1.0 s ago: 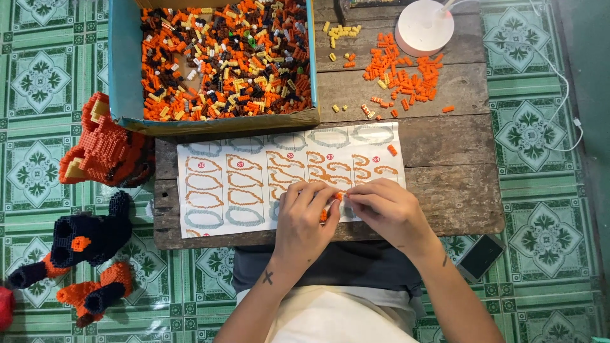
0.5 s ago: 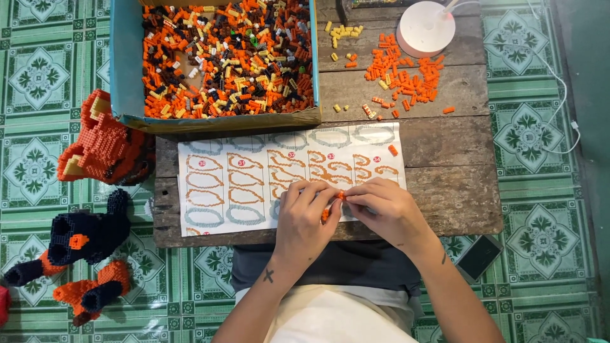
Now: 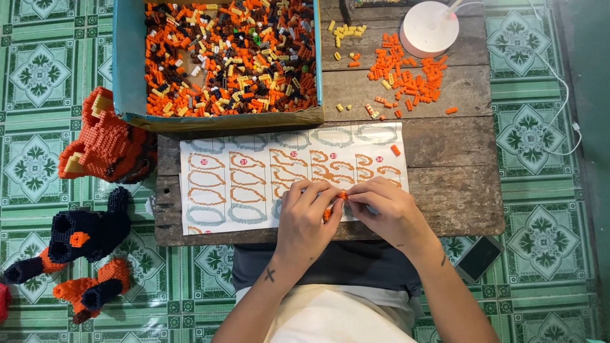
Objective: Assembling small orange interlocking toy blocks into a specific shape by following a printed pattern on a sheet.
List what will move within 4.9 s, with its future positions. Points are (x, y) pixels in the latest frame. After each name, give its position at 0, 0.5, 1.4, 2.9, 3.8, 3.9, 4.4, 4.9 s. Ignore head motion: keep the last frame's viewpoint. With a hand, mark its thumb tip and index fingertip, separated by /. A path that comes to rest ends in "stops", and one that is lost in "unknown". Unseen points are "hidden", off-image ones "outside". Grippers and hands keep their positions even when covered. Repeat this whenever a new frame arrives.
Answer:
small orange block assembly: (334, 203) (333, 204) (336, 201) (347, 201) (347, 202) (347, 203) (345, 194) (337, 196)
single orange block: (396, 151) (396, 151) (396, 151) (345, 187) (343, 187) (344, 187) hidden hidden
left hand: (341, 200)/(341, 193) (340, 201)/(340, 193) (343, 201)/(340, 196) (343, 202)/(342, 193) (344, 203)/(342, 193) (343, 203)/(341, 193) (330, 200)/(340, 192) (348, 207)/(353, 198)
right hand: (349, 198)/(348, 200) (349, 199)/(349, 200) (364, 194)/(362, 187) (356, 187)/(351, 186) (356, 191)/(349, 186) (361, 190)/(351, 186) (410, 184)/(399, 176) (377, 194)/(370, 194)

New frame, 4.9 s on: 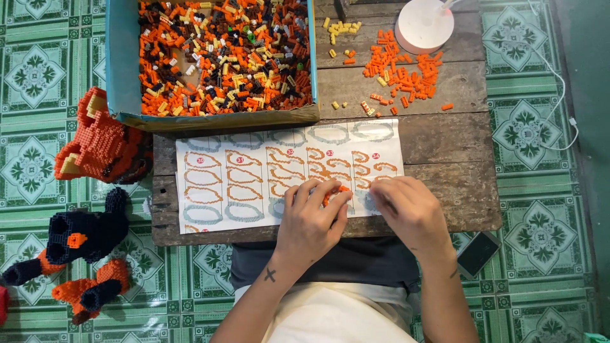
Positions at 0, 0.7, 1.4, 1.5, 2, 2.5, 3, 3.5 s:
small orange block assembly: (335, 193) (331, 190) (332, 191) (333, 191) (333, 192) (333, 192) (332, 192) (347, 188)
right hand: (374, 191)/(367, 191) (369, 195)/(367, 194) (372, 189)/(360, 185) (367, 188)/(360, 185) (358, 197)/(357, 200) (354, 198)/(354, 199) (353, 199)/(354, 200) (400, 70)/(394, 64)

